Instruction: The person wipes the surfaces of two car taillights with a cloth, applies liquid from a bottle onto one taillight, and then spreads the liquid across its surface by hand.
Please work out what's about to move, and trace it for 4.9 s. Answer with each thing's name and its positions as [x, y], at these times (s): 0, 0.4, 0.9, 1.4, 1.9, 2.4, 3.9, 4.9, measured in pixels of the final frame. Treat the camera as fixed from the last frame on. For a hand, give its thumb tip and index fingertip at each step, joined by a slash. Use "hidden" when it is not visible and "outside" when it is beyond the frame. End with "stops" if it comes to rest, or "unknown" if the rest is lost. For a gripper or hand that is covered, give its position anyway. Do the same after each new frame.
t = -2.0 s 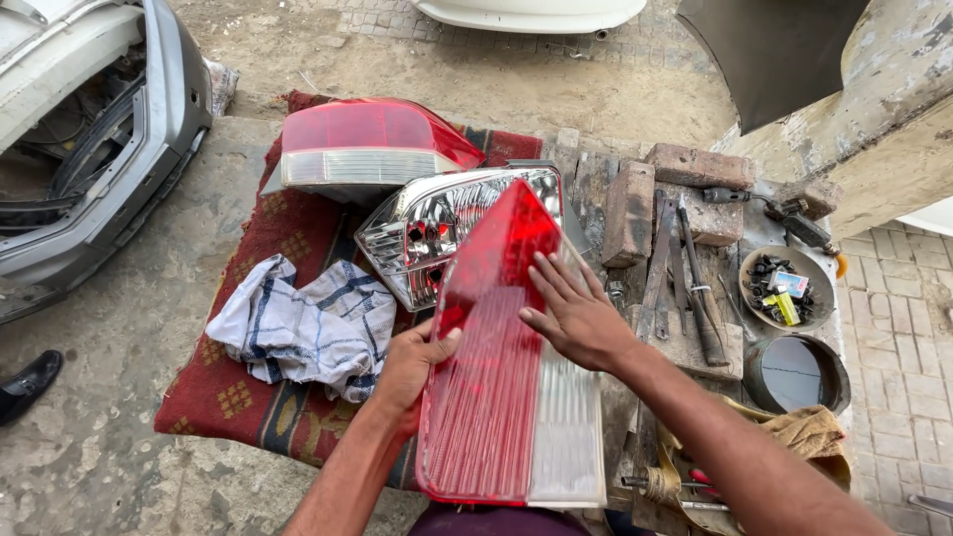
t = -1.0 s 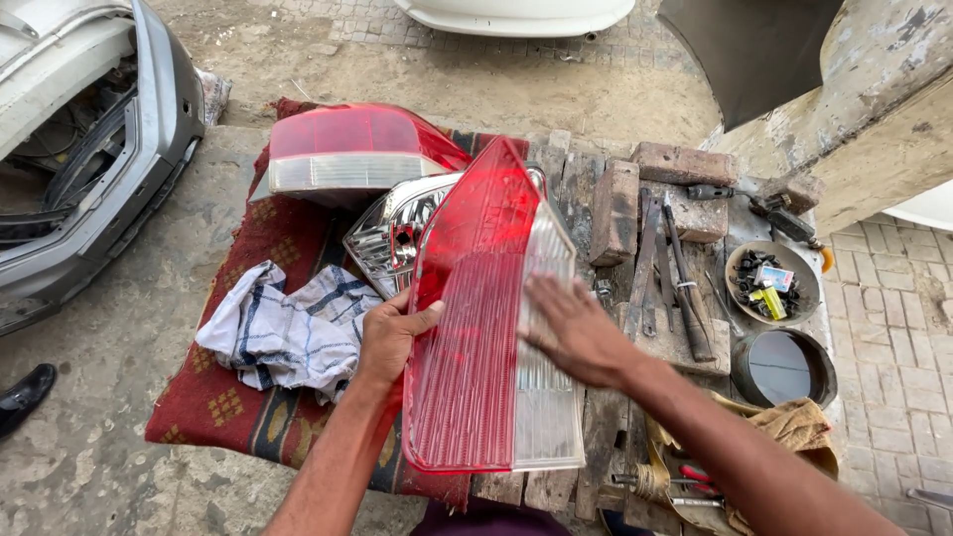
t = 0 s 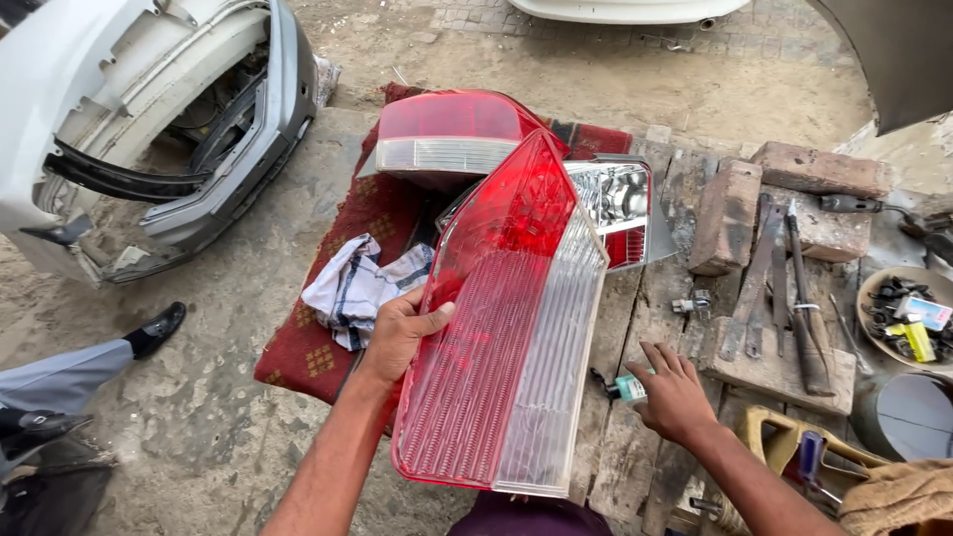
red and clear taillight lens: [499, 325] [508, 328] [556, 346] [576, 344] [575, 336] [580, 340] [537, 336] [572, 327]
small turquoise bottle: [628, 389] [650, 388] [760, 273] [741, 246] [762, 246] [767, 239] [680, 409] [680, 409]
left hand: [452, 309]/[459, 288] [463, 307]/[469, 293] [518, 321]/[515, 294] [539, 321]/[535, 293] [537, 316]/[532, 289] [542, 320]/[537, 291] [500, 316]/[497, 290] [529, 314]/[522, 284]
right hand: [642, 407]/[628, 363] [646, 410]/[663, 388] [765, 291]/[779, 260] [719, 257]/[743, 235] [744, 266]/[770, 234] [751, 256]/[779, 224] [657, 332]/[685, 318] [589, 306]/[629, 270]

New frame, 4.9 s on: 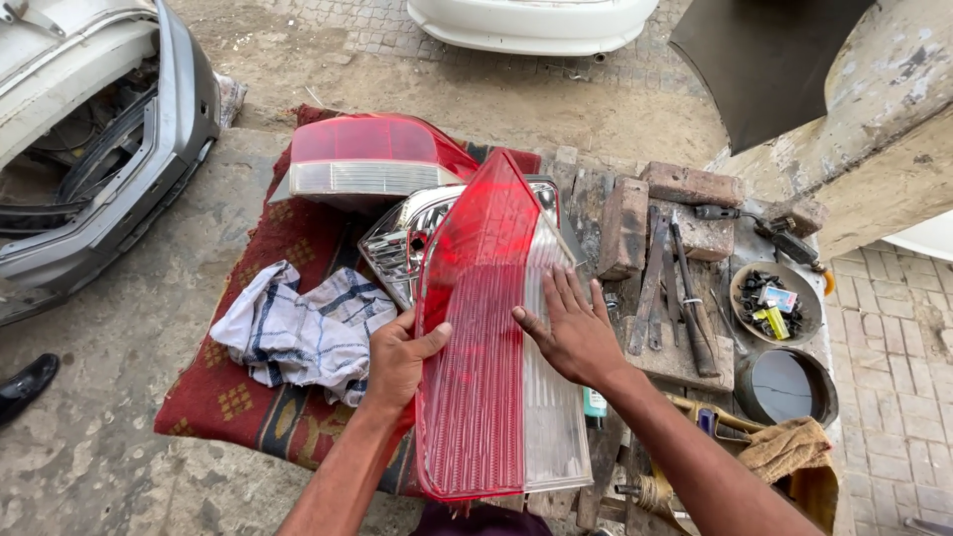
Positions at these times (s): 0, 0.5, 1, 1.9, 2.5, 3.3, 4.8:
red and clear taillight lens: [496, 337] [499, 325] [515, 338] [504, 312] [535, 320] [519, 308] [572, 354]
left hand: [454, 328]/[446, 300] [459, 323]/[449, 294] [478, 335]/[470, 304] [473, 313]/[461, 278] [504, 321]/[492, 282] [488, 306]/[473, 278] [510, 321]/[521, 308]
right hand: [510, 316]/[544, 280] [486, 323]/[522, 293] [513, 276]/[552, 257] [504, 326]/[548, 292] [520, 273]/[562, 253] [498, 333]/[534, 294] [515, 376]/[518, 308]

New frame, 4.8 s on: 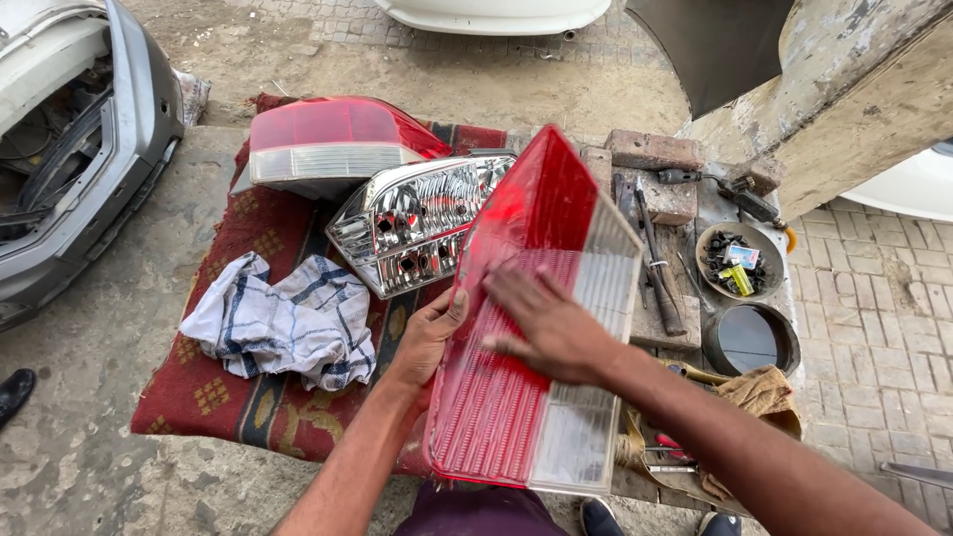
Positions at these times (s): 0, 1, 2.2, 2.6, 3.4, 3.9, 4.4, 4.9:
red and clear taillight lens: [536, 320] [523, 268] [515, 241] [471, 218] [507, 257] [497, 250] [498, 241] [500, 259]
left hand: [472, 291]/[485, 280] [459, 223]/[471, 255] [447, 205]/[460, 234] [388, 207]/[415, 232] [432, 224]/[446, 263] [422, 220]/[442, 259] [433, 218]/[447, 249] [428, 227]/[448, 262]
right hand: [481, 345]/[483, 280] [458, 363]/[462, 275] [498, 304]/[513, 231] [494, 369]/[501, 289] [505, 255]/[543, 195] [493, 255]/[530, 224] [498, 216]/[544, 219] [505, 205]/[548, 189]

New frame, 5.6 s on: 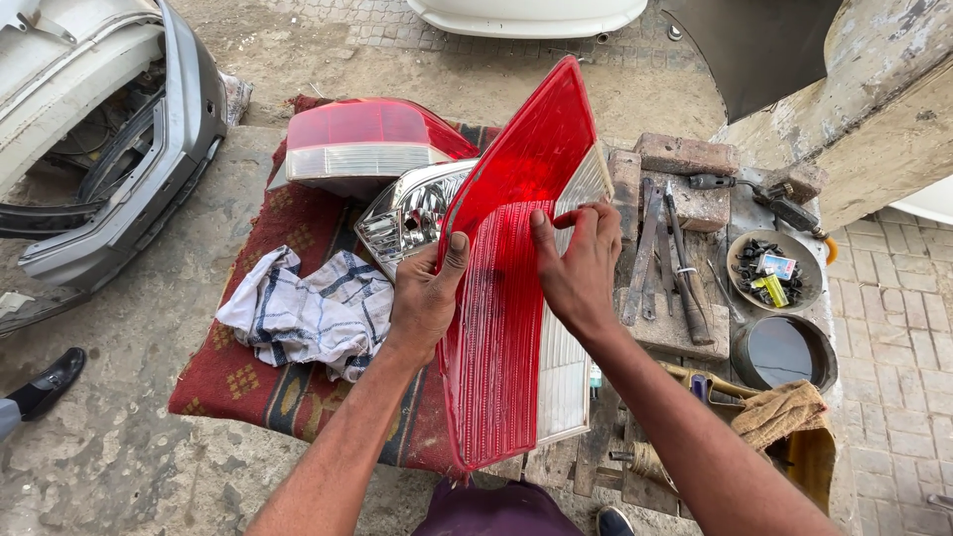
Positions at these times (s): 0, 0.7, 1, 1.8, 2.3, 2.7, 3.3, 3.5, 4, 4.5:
red and clear taillight lens: [521, 275] [514, 263] [502, 266] [493, 261] [485, 265] [459, 269] [458, 270] [459, 271] [472, 284] [453, 292]
left hand: [458, 240]/[468, 274] [450, 236]/[462, 271] [420, 236]/[442, 271] [427, 231]/[444, 267] [409, 235]/[431, 270] [380, 232]/[405, 273] [383, 243]/[408, 278] [384, 243]/[413, 277] [415, 268]/[430, 293] [390, 272]/[411, 303]
right hand: [534, 212]/[557, 227] [527, 247]/[539, 271] [609, 255]/[612, 249] [587, 254]/[583, 241] [565, 253]/[561, 237] [556, 254]/[553, 237] [533, 247]/[533, 234] [530, 244]/[535, 240] [538, 249]/[549, 245] [549, 233]/[551, 228]

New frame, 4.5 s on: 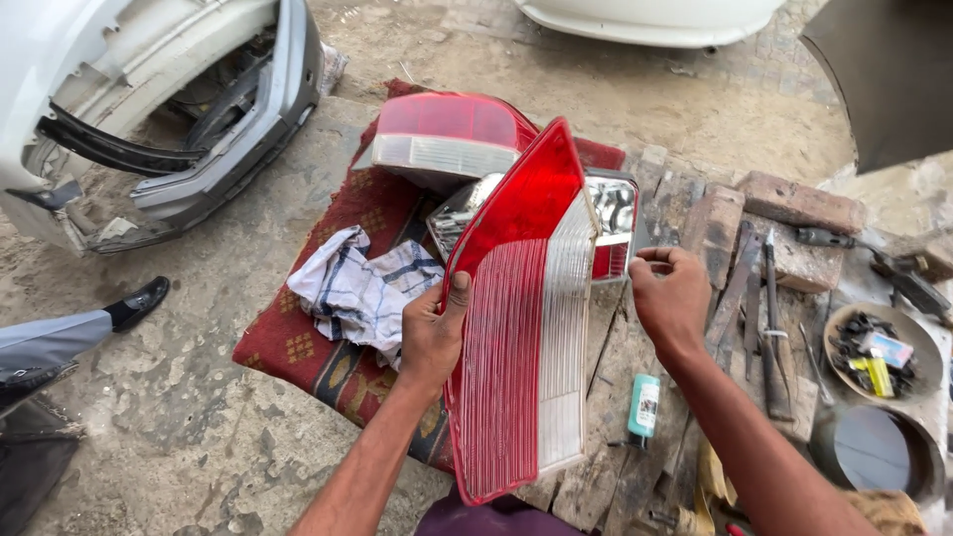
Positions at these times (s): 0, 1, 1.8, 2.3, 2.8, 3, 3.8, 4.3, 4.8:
red and clear taillight lens: [521, 313] [460, 286] [438, 279] [449, 281] [447, 283] [451, 289] [470, 286] [474, 280] [496, 302]
left hand: [463, 282]/[476, 315] [379, 270]/[403, 293] [355, 283]/[378, 291] [368, 273]/[397, 286] [373, 290]/[399, 303] [378, 290]/[405, 318] [394, 284]/[418, 309] [402, 268]/[421, 311] [416, 285]/[438, 322]
right hand: [630, 265]/[633, 260] [561, 249]/[560, 231] [514, 228]/[501, 215] [499, 219]/[503, 198] [499, 204]/[508, 185] [502, 207]/[511, 178] [479, 232]/[512, 210] [486, 235]/[523, 217] [507, 240]/[545, 223]

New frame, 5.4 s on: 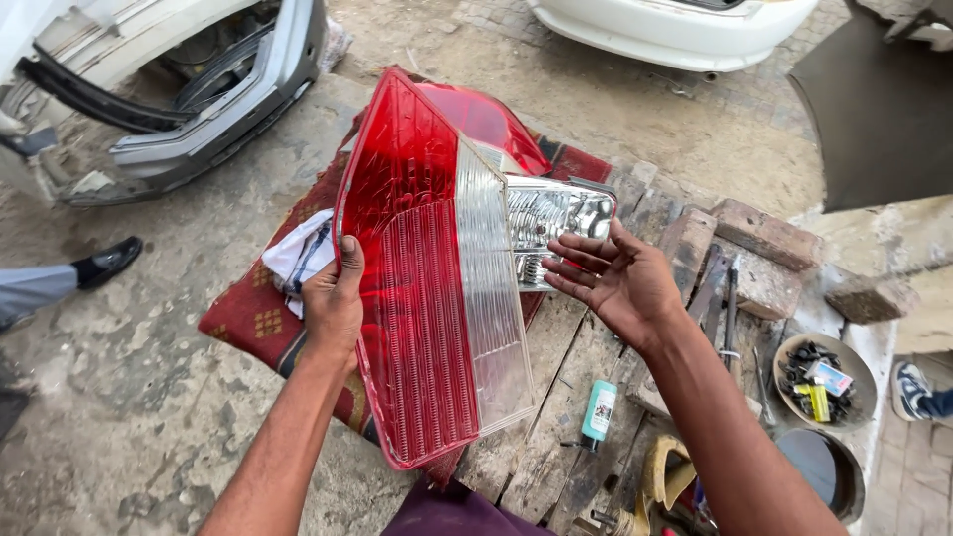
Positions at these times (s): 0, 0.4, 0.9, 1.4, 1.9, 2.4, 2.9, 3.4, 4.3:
red and clear taillight lens: [432, 275] [437, 265] [432, 277] [510, 315] [506, 326] [449, 330] [313, 190] [296, 192] [424, 227]
white cloth with blue checks: [301, 256] [301, 256] [301, 256] [301, 256] [301, 256] [301, 256] [354, 301] [414, 353] [579, 410]
brown rag: hidden [787, 533] outside outside outside outside stops
left hand: [347, 246]/[369, 283] [353, 236]/[374, 262] [350, 233]/[353, 276] [449, 257]/[415, 300] [435, 273]/[437, 307] [386, 268]/[391, 308] [223, 154]/[225, 204] [203, 150]/[186, 213] [353, 186]/[373, 204]
right hand: [614, 217]/[560, 239] [582, 313]/[587, 308] [738, 475]/[760, 478] [758, 513]/[763, 525] [730, 526]/[733, 528] [658, 420]/[663, 411] [425, 329]/[425, 335] [422, 338]/[429, 335] [693, 348]/[692, 350]

